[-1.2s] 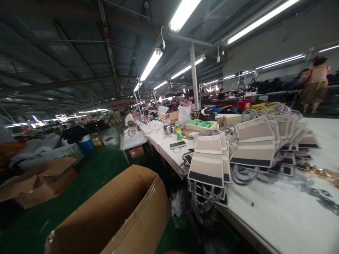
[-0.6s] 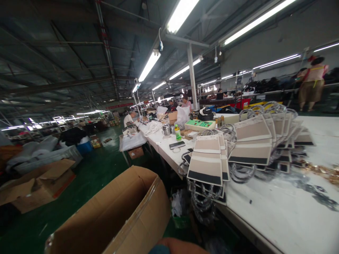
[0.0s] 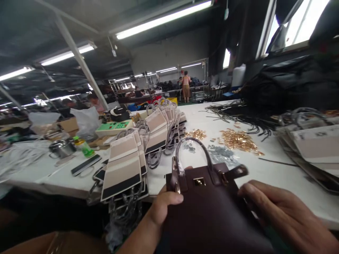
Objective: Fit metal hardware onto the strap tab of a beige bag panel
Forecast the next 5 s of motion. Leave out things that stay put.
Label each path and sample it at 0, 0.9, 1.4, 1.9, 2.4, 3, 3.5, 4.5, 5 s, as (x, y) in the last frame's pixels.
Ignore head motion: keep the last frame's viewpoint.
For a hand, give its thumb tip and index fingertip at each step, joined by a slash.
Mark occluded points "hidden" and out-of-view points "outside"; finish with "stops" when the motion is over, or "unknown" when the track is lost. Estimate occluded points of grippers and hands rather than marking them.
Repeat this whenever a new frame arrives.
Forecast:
beige bag panel with brown front and handles: (207, 215) (215, 207) (230, 217) (254, 231) (247, 221) (259, 227) (262, 225) (255, 230) (267, 232)
slim metal hand tool: hidden hidden hidden hidden (231, 186) (223, 187) (226, 197) (210, 191) (225, 188)
left hand: (181, 199)/(194, 177) (249, 232)/(213, 170) (212, 188)/(196, 151) (212, 238)/(222, 196) (212, 219)/(213, 217) (213, 208)/(214, 207) (214, 204)/(213, 212) stops
right hand: (245, 188)/(255, 212) (209, 209)/(210, 196) unknown

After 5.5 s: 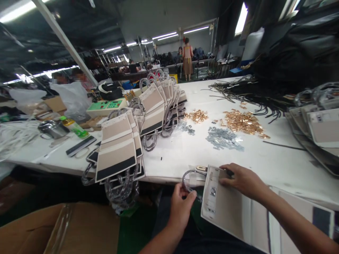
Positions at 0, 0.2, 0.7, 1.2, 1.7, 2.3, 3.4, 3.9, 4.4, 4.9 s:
beige bag panel with brown front and handles: (260, 215) (259, 213) (254, 198) (245, 198) (248, 197) (251, 204) (250, 207) (246, 203) (247, 212) (244, 214)
slim metal hand tool: (230, 173) (233, 174) (236, 173) (222, 159) (223, 149) (224, 149) (225, 183) (218, 183) (224, 179) (231, 185)
small silver backing plate: hidden hidden hidden hidden hidden hidden (215, 171) (214, 171) (213, 172) (208, 171)
left hand: (195, 190)/(189, 186) (194, 186)/(190, 171) (219, 185)/(220, 175) (203, 164)/(205, 157) (208, 177)/(207, 170) (206, 180)/(206, 177) (208, 178)/(210, 170) stops
right hand: (222, 178)/(219, 170) (224, 176)/(222, 175) (226, 173)/(223, 175) (215, 160)/(213, 158) (218, 150)/(218, 151) (219, 150)/(219, 151) (221, 178)/(216, 174) (216, 178)/(214, 175) (218, 176)/(215, 174) (210, 170)/(211, 172)

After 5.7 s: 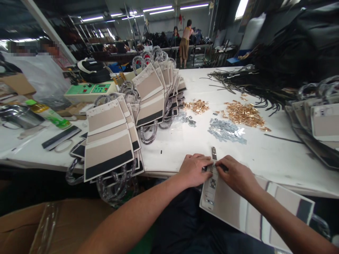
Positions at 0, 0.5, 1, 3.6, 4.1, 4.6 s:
beige bag panel with brown front and handles: (254, 205) (258, 205) (260, 207) (251, 203) (251, 203) (252, 206)
slim metal hand tool: (225, 168) (225, 165) (249, 157) (228, 159) (231, 156) hidden
left hand: (211, 173)/(215, 162) (213, 166)/(208, 167) (215, 165)/(210, 164) stops
right hand: (219, 166)/(216, 167) (220, 166)/(217, 166) (232, 153)/(231, 155) (229, 143)/(238, 162) (225, 142)/(234, 159) unknown

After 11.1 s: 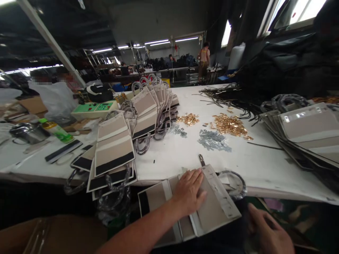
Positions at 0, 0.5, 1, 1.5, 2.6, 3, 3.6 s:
beige bag panel with black stripe and handles: (185, 208) (188, 204) (190, 200) (189, 202) (189, 203) (189, 204) (186, 205)
slim metal hand tool: hidden (224, 165) (221, 162) (218, 159) (222, 144) (222, 142) (224, 140)
left hand: (206, 193)/(205, 174) (208, 192)/(206, 175) (208, 190)/(207, 173) (208, 190)/(207, 173) (204, 175)/(207, 172) stops
right hand: (243, 204)/(249, 220) (231, 146)/(235, 156) (227, 147)/(232, 154) (220, 143)/(225, 155) (218, 144)/(220, 145) (220, 144)/(221, 145) (221, 143)/(221, 144)

